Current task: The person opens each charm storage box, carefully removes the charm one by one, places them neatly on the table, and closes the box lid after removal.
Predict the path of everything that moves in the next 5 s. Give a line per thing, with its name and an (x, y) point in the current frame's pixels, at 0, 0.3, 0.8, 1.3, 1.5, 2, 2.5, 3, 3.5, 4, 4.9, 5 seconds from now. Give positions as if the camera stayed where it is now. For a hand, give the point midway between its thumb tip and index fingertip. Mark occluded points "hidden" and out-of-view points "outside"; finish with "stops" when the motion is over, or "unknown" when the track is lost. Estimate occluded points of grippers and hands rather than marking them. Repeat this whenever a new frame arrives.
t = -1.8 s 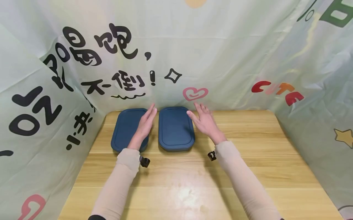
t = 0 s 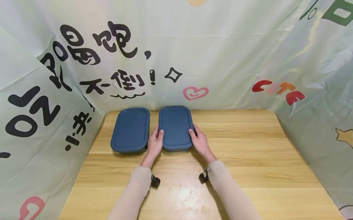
blue box lid: (176, 126) (176, 126) (176, 127) (176, 127) (176, 127) (176, 126) (176, 125) (176, 124) (180, 123) (182, 122) (185, 123) (186, 123)
left hand: (162, 127) (162, 128) (162, 127) (162, 127) (162, 127) (162, 126) (162, 125) (162, 123) (165, 121) (170, 120) (175, 119) (177, 119)

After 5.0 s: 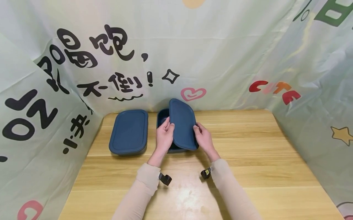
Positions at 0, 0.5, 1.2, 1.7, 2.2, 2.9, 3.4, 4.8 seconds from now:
blue box lid: (184, 124) (187, 127) (190, 129) (193, 127) (198, 126) (208, 126) (211, 133) (215, 138)
left hand: (174, 120) (180, 121) (186, 121) (193, 122) (198, 124) (205, 140) (216, 152) (220, 158)
right hand: (199, 124) (187, 112) (183, 111) (192, 110) (200, 111) (221, 114) (228, 123) (231, 126)

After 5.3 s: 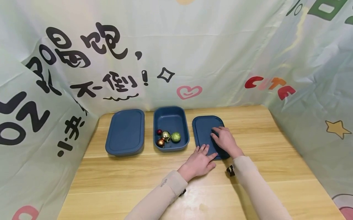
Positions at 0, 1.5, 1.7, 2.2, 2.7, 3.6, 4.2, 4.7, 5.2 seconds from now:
blue box lid: (211, 137) (235, 130) stops
right hand: (216, 131) (239, 127) (240, 127) (237, 121) (217, 118) (182, 118) (162, 120) (148, 128) (143, 132)

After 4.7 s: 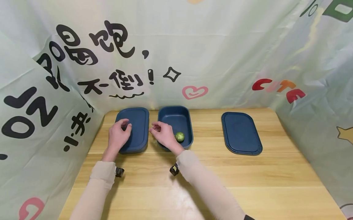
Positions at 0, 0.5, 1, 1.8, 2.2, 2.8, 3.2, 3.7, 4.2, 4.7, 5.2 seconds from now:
blue box lid: (131, 129) (131, 129) (131, 129) (130, 130) (131, 130) (130, 131) (130, 129) (133, 121) (144, 116) (154, 116) (165, 116)
left hand: (131, 122) (123, 126) (118, 129) (117, 131) (118, 132) (118, 132) (118, 130) (119, 121) (129, 117) (139, 117) (151, 117)
right hand: (152, 127) (147, 131) (146, 132) (146, 135) (146, 135) (145, 135) (146, 133) (152, 125) (164, 122) (173, 122) (186, 121)

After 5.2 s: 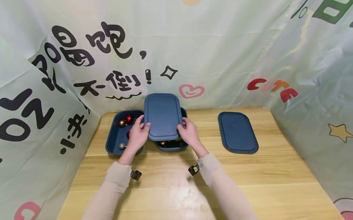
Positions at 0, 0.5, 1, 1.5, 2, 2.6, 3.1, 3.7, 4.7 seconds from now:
blue box lid: (163, 117) (174, 116) (183, 117) (189, 119) (191, 122) (194, 125) (194, 126) (194, 128) (202, 126)
left hand: (149, 118) (161, 119) (171, 118) (179, 117) (185, 119) (189, 121) (191, 121) (193, 121) (205, 132)
right hand: (184, 121) (194, 122) (202, 125) (205, 129) (207, 129) (197, 111) (190, 107) (189, 110) (203, 110)

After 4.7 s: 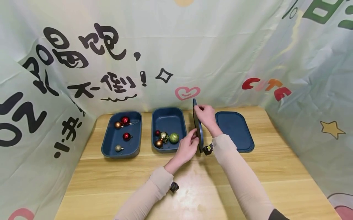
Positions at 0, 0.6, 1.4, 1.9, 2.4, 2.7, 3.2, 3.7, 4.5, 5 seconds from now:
blue box lid: (198, 126) (203, 127) (204, 131) (204, 133) (204, 135) (203, 136) (203, 136) (203, 136) (202, 138) (203, 134)
left hand: (201, 132) (209, 137) (211, 145) unknown
right hand: (199, 110) (211, 111) (220, 118) (220, 122) (219, 124) (219, 125) (218, 127) (214, 129) (204, 136) (204, 133)

